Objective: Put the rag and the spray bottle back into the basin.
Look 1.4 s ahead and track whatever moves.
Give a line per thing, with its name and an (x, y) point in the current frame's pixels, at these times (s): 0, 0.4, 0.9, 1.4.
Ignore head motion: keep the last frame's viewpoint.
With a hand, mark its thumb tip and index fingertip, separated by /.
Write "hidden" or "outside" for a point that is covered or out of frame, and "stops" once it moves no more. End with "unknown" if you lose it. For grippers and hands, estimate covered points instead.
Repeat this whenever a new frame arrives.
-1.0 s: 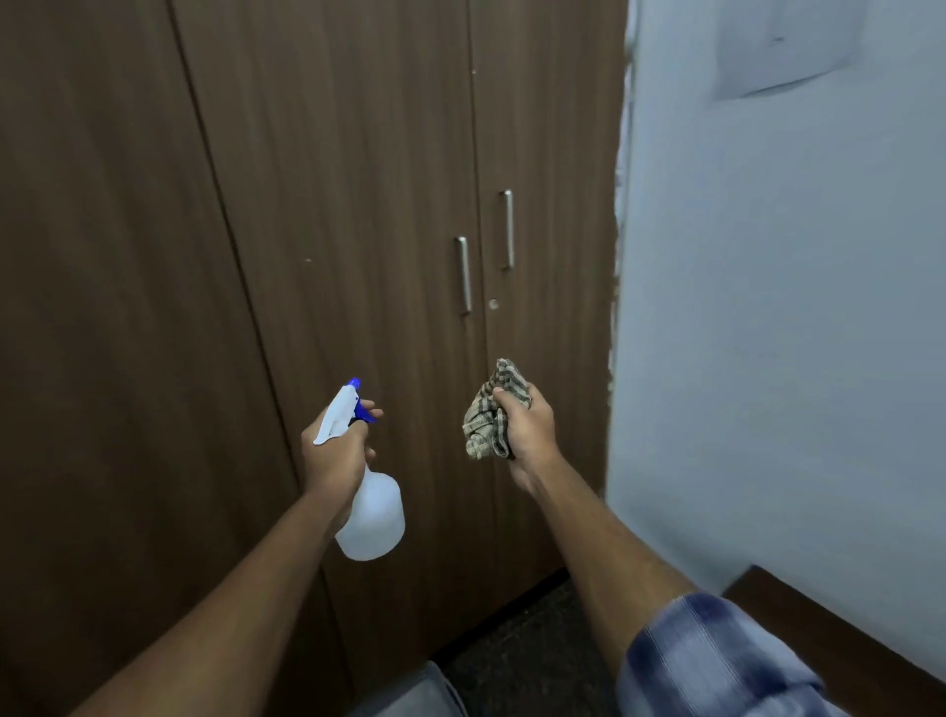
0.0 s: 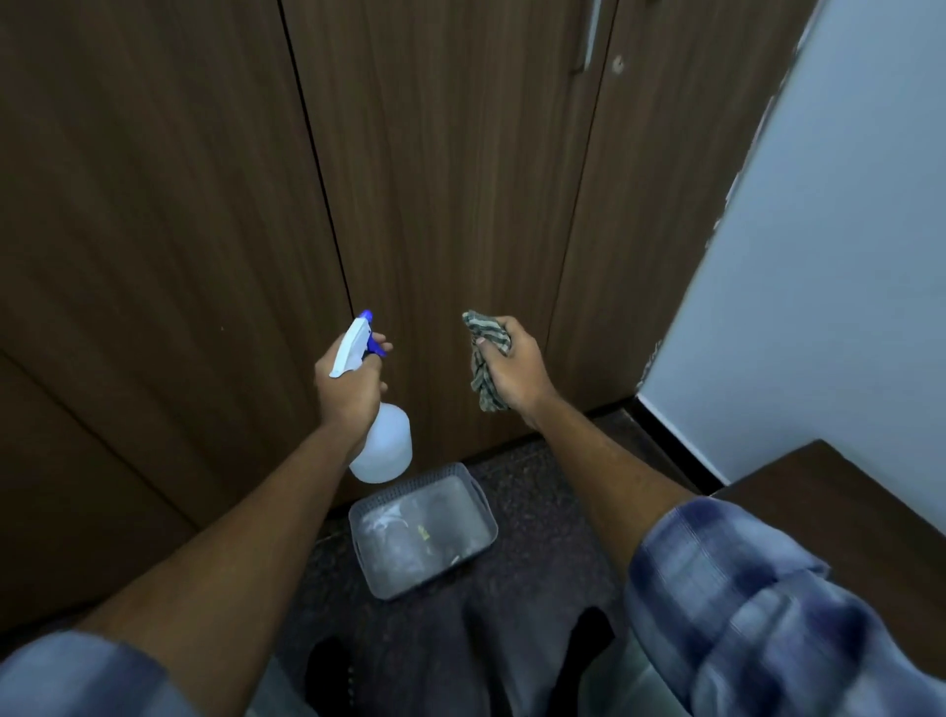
white spray bottle with blue nozzle: (372, 409) (365, 452) (377, 491) (392, 518)
striped rag: (486, 359) (441, 426) (448, 487) (438, 502)
left hand: (372, 360)/(376, 335) (360, 421)/(366, 396) (392, 471)/(381, 466) (407, 503)/(393, 498)
right hand: (484, 341)/(480, 332) (445, 417)/(439, 410) (450, 485)/(441, 479) (435, 535)/(436, 512)

